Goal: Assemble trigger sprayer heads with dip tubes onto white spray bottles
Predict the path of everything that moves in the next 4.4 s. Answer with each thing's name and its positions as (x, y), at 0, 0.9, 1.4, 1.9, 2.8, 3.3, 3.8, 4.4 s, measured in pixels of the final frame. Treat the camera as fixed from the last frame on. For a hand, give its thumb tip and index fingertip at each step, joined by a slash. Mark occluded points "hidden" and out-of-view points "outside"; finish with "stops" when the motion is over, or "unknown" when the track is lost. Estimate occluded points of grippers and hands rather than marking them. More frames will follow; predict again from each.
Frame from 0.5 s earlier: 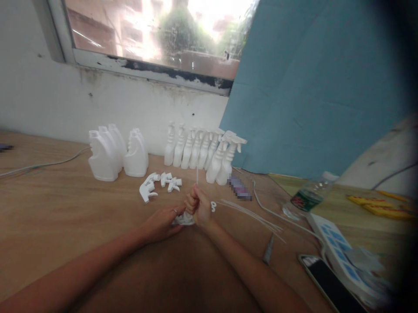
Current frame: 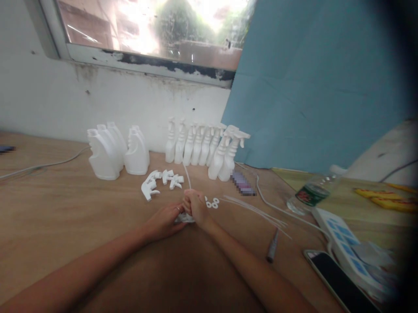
white trigger sprayer head: (185, 217) (190, 221) (251, 190) (249, 182) (252, 183) (253, 184) (258, 184) (246, 183)
thin clear dip tube: (188, 178) (185, 182) (217, 179) (208, 181) (213, 179) (213, 178) (216, 177) (211, 186)
white plastic spray bottle: (103, 160) (103, 160) (103, 158) (101, 154) (152, 173) (155, 175) (153, 174) (167, 181)
left hand: (184, 223)/(188, 216) (189, 229)/(191, 217) (116, 162)/(96, 155) (118, 168)/(95, 157) (144, 185)/(143, 168) (146, 185)/(144, 168) (145, 184)/(144, 166) (152, 191)/(156, 174)
right hand: (185, 192)/(192, 202) (201, 223)/(186, 219) (239, 194)/(241, 184) (252, 184)/(246, 187) (257, 184)/(249, 186) (256, 185)/(250, 187) (263, 185)/(257, 187) (245, 186)/(241, 187)

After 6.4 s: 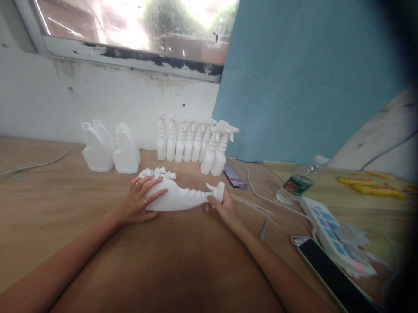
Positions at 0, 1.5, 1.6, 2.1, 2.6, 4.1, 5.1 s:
white trigger sprayer head: (217, 191) (217, 193) (214, 195) (210, 197) (221, 166) (204, 128) (204, 128)
white plastic spray bottle: (173, 197) (169, 236) (166, 226) (161, 220) (182, 194) (198, 157) (198, 157)
white trigger sprayer head: (169, 176) (169, 176) (169, 176) (169, 176) (169, 176) (169, 175) (186, 209)
small white ring washer: (197, 193) (197, 193) (197, 193) (197, 193) hidden (188, 215) (189, 203)
left hand: (158, 207)/(166, 189) (189, 231)/(193, 186) (198, 241)/(202, 186) (196, 222)/(197, 198) (182, 188)/(177, 181) (178, 181)/(180, 177) (184, 211)/(187, 205)
right hand: (206, 198)/(211, 187) (209, 199)/(211, 203) (205, 200)/(208, 205) (202, 202)/(203, 207) (230, 181)/(221, 180) (191, 216)/(187, 218) (195, 214)/(189, 204)

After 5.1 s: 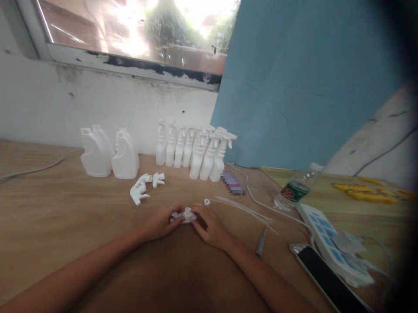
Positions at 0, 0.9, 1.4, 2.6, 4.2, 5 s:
white trigger sprayer head: (185, 217) (187, 215) (187, 211) (183, 214) hidden (230, 192)
thin clear dip tube: (243, 207) (243, 207) (234, 201) (238, 174) (191, 180) (204, 180)
left hand: (183, 218)/(185, 212) (183, 223)/(186, 216) (183, 221)/(186, 214) (181, 222)/(185, 203) unknown
right hand: (194, 221)/(188, 211) (217, 203)/(211, 197) (243, 205)/(239, 206) (223, 192)/(220, 191) (184, 187)/(185, 198) (223, 194)/(223, 184)

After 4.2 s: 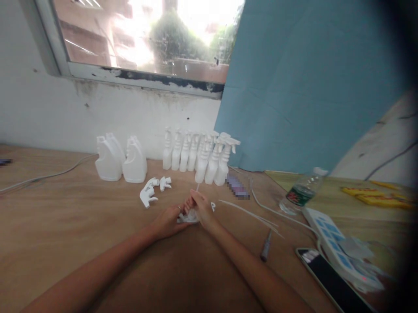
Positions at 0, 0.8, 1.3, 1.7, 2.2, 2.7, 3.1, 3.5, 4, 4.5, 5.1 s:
white trigger sprayer head: hidden (234, 196) (244, 190) (249, 187) (241, 188) (222, 202) (221, 205) stops
thin clear dip tube: (199, 185) (209, 185) (205, 183) (210, 183) (205, 184) hidden hidden hidden hidden hidden hidden
white plastic spray bottle: (134, 164) (135, 160) (139, 161) (149, 183) (156, 189) (178, 209) (178, 210) stops
right hand: (191, 191)/(192, 201) (228, 198)/(228, 188) (242, 188)/(239, 187) (245, 188)/(245, 186) (236, 191)/(234, 188) (215, 206)/(216, 197) (212, 211)/(213, 200) (211, 211)/(213, 203) (211, 210)/(213, 202) (210, 214)/(214, 201) (210, 211)/(213, 202)

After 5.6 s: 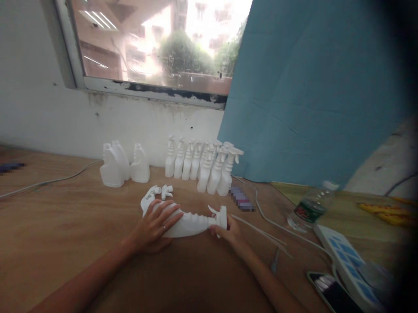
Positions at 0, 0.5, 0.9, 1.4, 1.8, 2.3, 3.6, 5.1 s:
white trigger sprayer head: (220, 217) (217, 217) (218, 220) (223, 221) (224, 222) (219, 228) (195, 148) (199, 147)
white plastic spray bottle: (178, 223) (176, 223) (177, 223) (181, 228) (180, 224) (169, 231) (191, 175) (195, 175)
small white ring washer: hidden hidden hidden hidden hidden hidden (204, 222) (198, 231)
left hand: (172, 234)/(182, 214) (170, 235)/(181, 214) (170, 233)/(182, 214) (173, 237)/(183, 218) (188, 243)/(194, 213) (198, 240)/(201, 221) (193, 186)/(184, 180) (186, 205)/(188, 194)
right hand: (210, 224)/(211, 212) (208, 224)/(209, 221) (207, 228)/(208, 220) (209, 223)/(213, 232) (212, 221)/(215, 234) (203, 230)/(207, 237) (207, 231)/(203, 223) (201, 232)/(197, 232)

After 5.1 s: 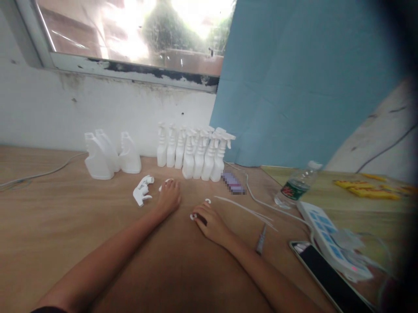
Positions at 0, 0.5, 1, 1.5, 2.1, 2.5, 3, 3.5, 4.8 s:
white trigger sprayer head: (166, 184) (182, 199) (186, 205) (189, 205) (189, 205) (188, 205) stops
small white ring washer: (193, 217) (192, 200) (190, 203) hidden hidden hidden hidden hidden hidden
thin clear dip tube: (244, 206) (244, 206) (244, 206) (244, 206) (242, 205) (241, 204) (213, 187) (200, 188) (195, 180)
left hand: (180, 192)/(182, 182) (181, 201)/(187, 194) (186, 205)/(190, 199) (189, 213)/(194, 203) (187, 211)/(189, 205) (187, 212)/(189, 199) (189, 214)/(189, 201) (190, 212)/(190, 202) (191, 212)/(190, 207)
right hand: (196, 216)/(191, 217) (196, 201)/(190, 198) (193, 208)/(187, 200) (191, 210)/(188, 201) unknown

